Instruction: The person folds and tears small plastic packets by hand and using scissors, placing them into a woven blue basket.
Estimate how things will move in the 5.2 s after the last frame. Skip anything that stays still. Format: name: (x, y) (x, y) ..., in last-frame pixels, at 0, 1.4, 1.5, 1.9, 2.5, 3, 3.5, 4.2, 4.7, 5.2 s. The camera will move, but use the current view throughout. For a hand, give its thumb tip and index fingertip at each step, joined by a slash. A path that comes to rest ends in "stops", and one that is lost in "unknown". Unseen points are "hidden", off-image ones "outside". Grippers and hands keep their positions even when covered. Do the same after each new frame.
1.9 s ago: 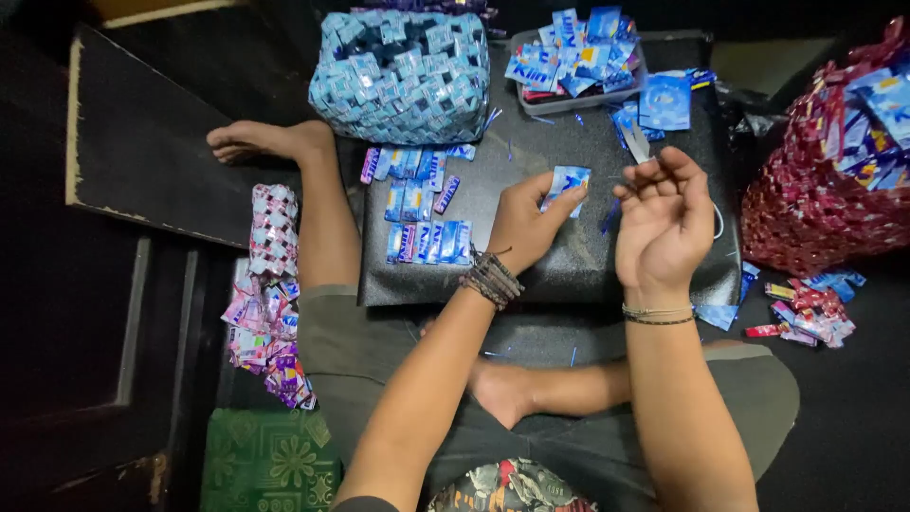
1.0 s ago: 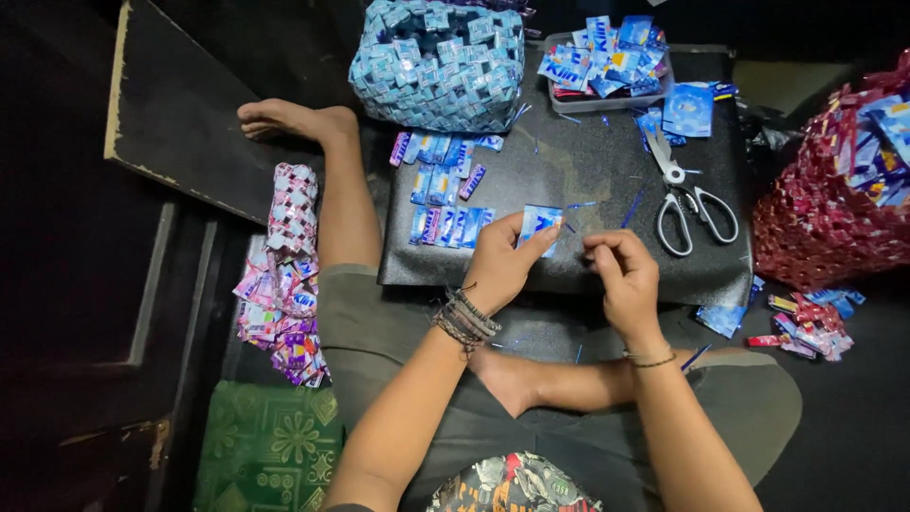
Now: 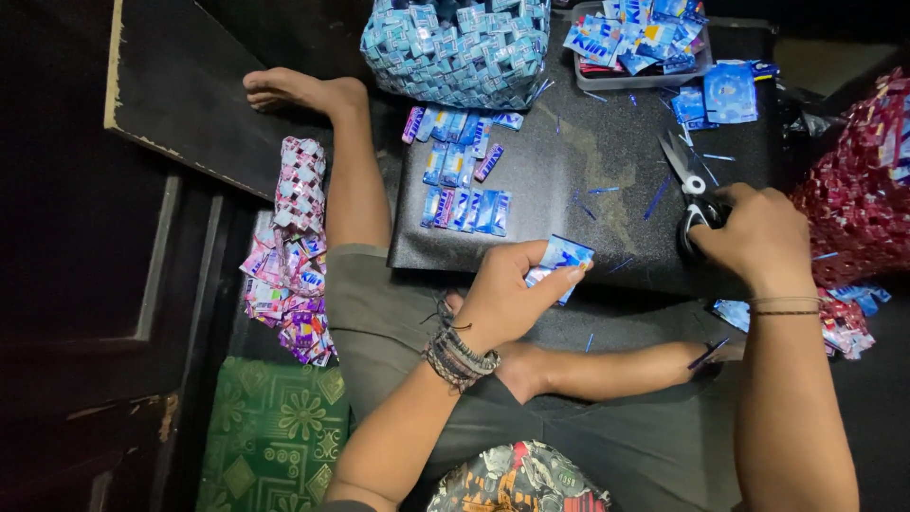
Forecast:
black and white scissors: (695, 192) (618, 287) (616, 286) (617, 289) (621, 292) (622, 293) (620, 294) (620, 294) (621, 297) (645, 277)
light blue Klin packet: (563, 265) (545, 262) (545, 263) (547, 264) (552, 268) (554, 267) stops
left hand: (575, 277)/(580, 270) (553, 274)/(543, 280) (556, 275)/(550, 278) (557, 275)/(555, 276) (560, 280)/(563, 274) (564, 278)/(567, 274) (565, 276)/(568, 275) (566, 277)/(567, 276) (565, 280)/(567, 276) (566, 278)/(576, 271)
right hand: (702, 231)/(724, 201) (629, 342)/(612, 278) (627, 341)/(610, 279) (625, 342)/(612, 282) (628, 344)/(614, 286) (631, 340)/(617, 293) (631, 340)/(618, 291) (630, 339)/(616, 293) (631, 341)/(619, 296) (648, 320)/(641, 271)

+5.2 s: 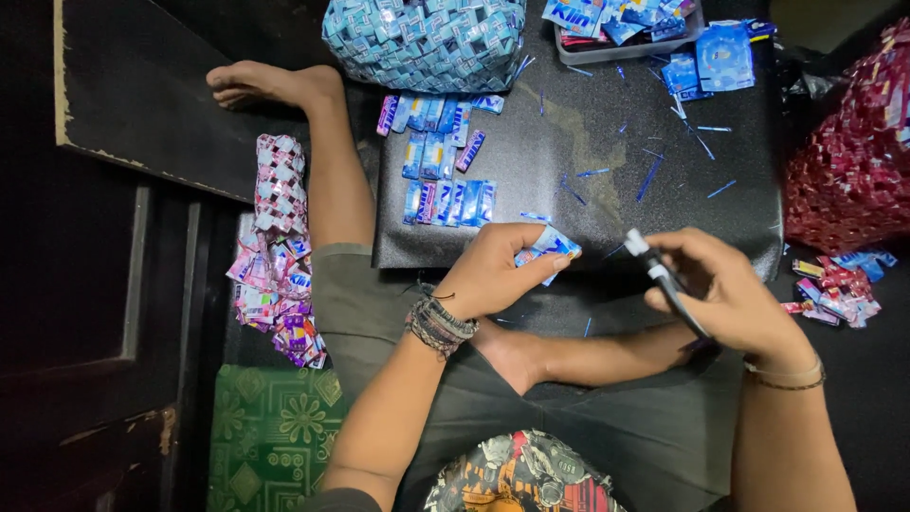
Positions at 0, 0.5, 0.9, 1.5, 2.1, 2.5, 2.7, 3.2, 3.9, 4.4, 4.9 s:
black and white scissors: (644, 256) (664, 192) (678, 211) (660, 204) (612, 187) stops
light blue Klin packet: (552, 250) (553, 247) (560, 255) (587, 263) (584, 244) (640, 239) (684, 236) hidden hidden hidden hidden
deep blue plastic packet: hidden hidden hidden hidden hidden hidden hidden hidden hidden outside (570, 144)
left hand: (559, 264)/(570, 256) (560, 264)/(567, 257) (565, 272)/(576, 261) (585, 271)/(565, 281) (585, 265)/(592, 251) (613, 274)/(631, 240) (626, 268)/(654, 237) (551, 228)/(564, 212) (552, 143)/(558, 128) (553, 140)/(559, 130) (563, 136)/(564, 149)
right hand: (648, 302)/(640, 250) (653, 236)/(685, 184) (667, 263)/(672, 198) (647, 249)/(673, 187) (597, 237)/(594, 232) (662, 231)/(658, 233) (722, 234)/(720, 228) (876, 260)/(882, 250) (625, 27)/outside (660, 2)/outside (596, 149)/(592, 140)

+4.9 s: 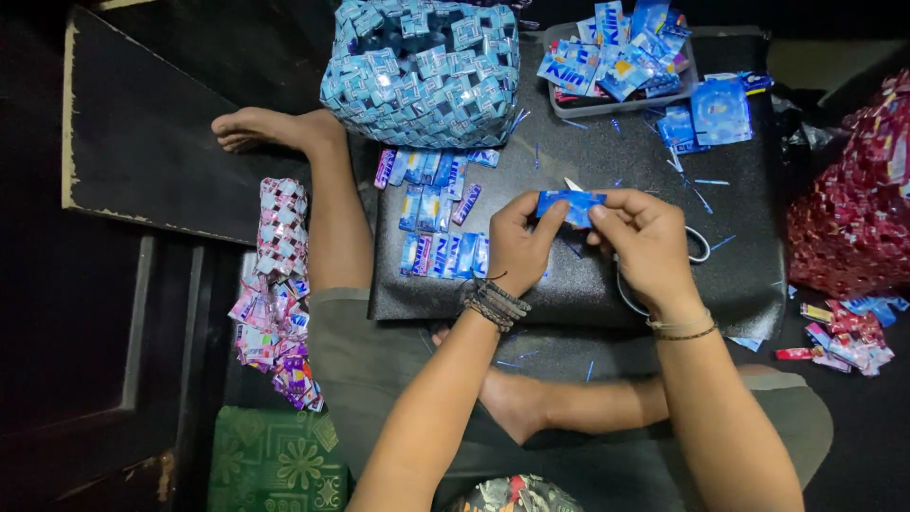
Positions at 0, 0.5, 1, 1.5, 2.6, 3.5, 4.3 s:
deep blue plastic packet: (570, 208) (577, 219) (590, 211) (584, 200) (572, 218) (564, 207) (570, 218)
left hand: (563, 203)/(564, 213) (579, 213)/(561, 238) (573, 217)/(559, 221) (577, 220)/(569, 211) (579, 225)/(573, 235) (566, 214)/(567, 208) (578, 222)/(583, 221)
right hand: (597, 212)/(594, 201) (601, 241)/(607, 209) (605, 219)/(601, 228) (586, 219)/(583, 222) (566, 231)/(576, 225) (558, 241)/(567, 230) (570, 241)/(575, 243)

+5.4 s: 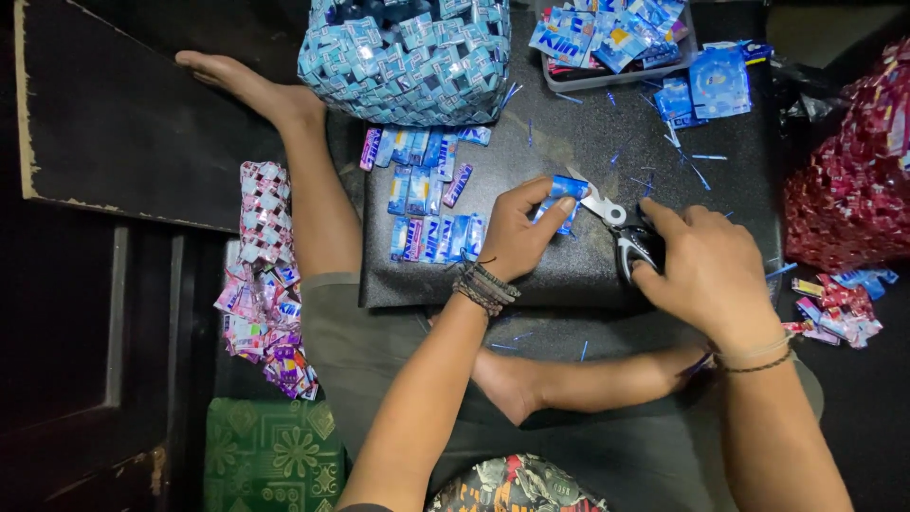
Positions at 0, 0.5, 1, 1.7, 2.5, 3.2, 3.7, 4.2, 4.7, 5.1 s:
black and white scissors: (620, 220) (645, 225) (644, 221) (639, 224) (641, 228) (642, 229) (663, 212) (658, 207) (635, 204) (610, 209)
deep blue plastic packet: (564, 199) (565, 200) (566, 202) (565, 208) (566, 210) (566, 209) (568, 204) (569, 200) (573, 200) (569, 177)
left hand: (568, 207)/(582, 193) (570, 208)/(581, 198) (569, 214)/(580, 206) (572, 218)/(580, 216) (572, 219)/(576, 221) (573, 219)/(567, 228) (574, 215)/(587, 204) (574, 212)/(587, 196) (579, 213)/(584, 201) (574, 198)/(582, 181)
right hand: (647, 262)/(653, 201) (686, 272)/(673, 224) (663, 277)/(652, 221) (662, 276)/(641, 224) (665, 273)/(648, 230) (668, 274)/(648, 231) (672, 261)/(676, 212) (665, 259)/(674, 206) (652, 251)/(664, 194) (581, 216)/(586, 196)

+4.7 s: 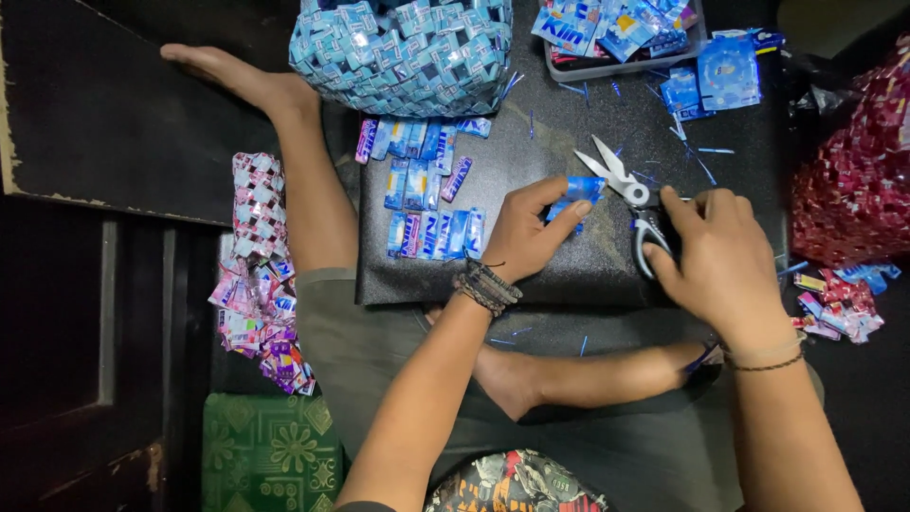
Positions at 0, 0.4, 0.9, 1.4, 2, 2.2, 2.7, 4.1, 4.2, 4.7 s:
deep blue plastic packet: (577, 196) (573, 173) (575, 164) (581, 168) (582, 154) (593, 152) (607, 180) (580, 166) (581, 169) (589, 168)
left hand: (583, 209)/(588, 197) (578, 194)/(586, 176) (574, 194)/(583, 160) (585, 207)/(582, 164) (603, 221)/(574, 137) (605, 226)/(587, 146) (584, 201)/(574, 153) (560, 181)/(555, 152) (560, 180)/(557, 154) (567, 182)/(568, 153)
right hand: (656, 248)/(669, 190) (585, 213)/(590, 192) (587, 184)/(591, 182) (613, 174)/(614, 176) (595, 178)/(607, 145) (611, 165)/(627, 138) (633, 173)/(639, 154) (588, 174)/(591, 158) (588, 175)/(588, 159) (579, 179)/(601, 158)

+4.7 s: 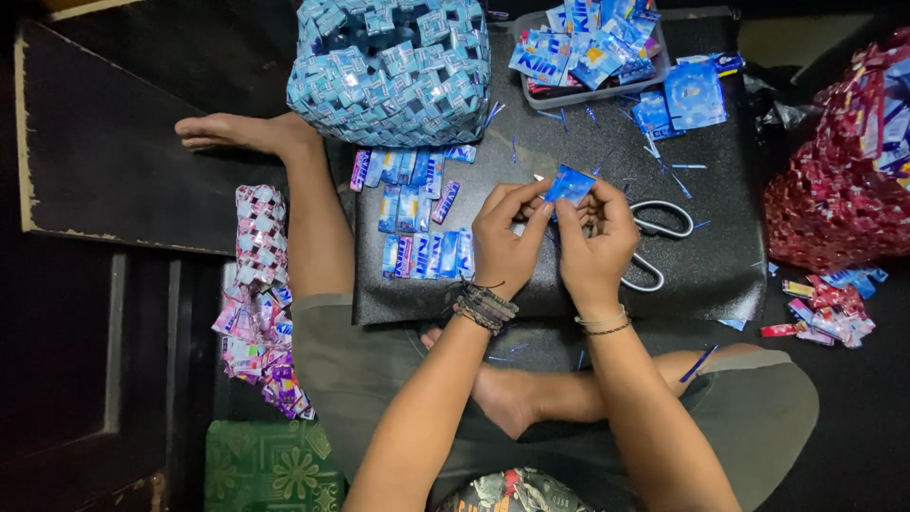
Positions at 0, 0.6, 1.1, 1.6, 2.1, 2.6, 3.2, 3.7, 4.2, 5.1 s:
black and white scissors: (604, 216) (604, 216) (604, 216) (604, 216) (604, 216) (604, 216) (599, 224) (608, 214) (613, 220) (621, 230)
deep blue plastic packet: (569, 188) (569, 191) (567, 191) (564, 187) (556, 198) (532, 203) (549, 207) stops
left hand: (550, 201)/(549, 175) (552, 200)/(547, 177) (562, 212)/(550, 196) (565, 214)/(561, 195) (573, 221)/(573, 209) (538, 200)/(550, 220) (551, 216)/(572, 206) (546, 214)/(559, 209) (549, 218)/(568, 205) (546, 220)/(566, 217)
right hand: (561, 199)/(580, 178) (566, 198)/(614, 160) (568, 200)/(609, 160) (568, 198)/(584, 177) (572, 203)/(575, 205) (547, 213)/(547, 232) (631, 250)/(619, 202) (625, 265)/(635, 203) (635, 259)/(649, 215) (641, 273)/(628, 222)

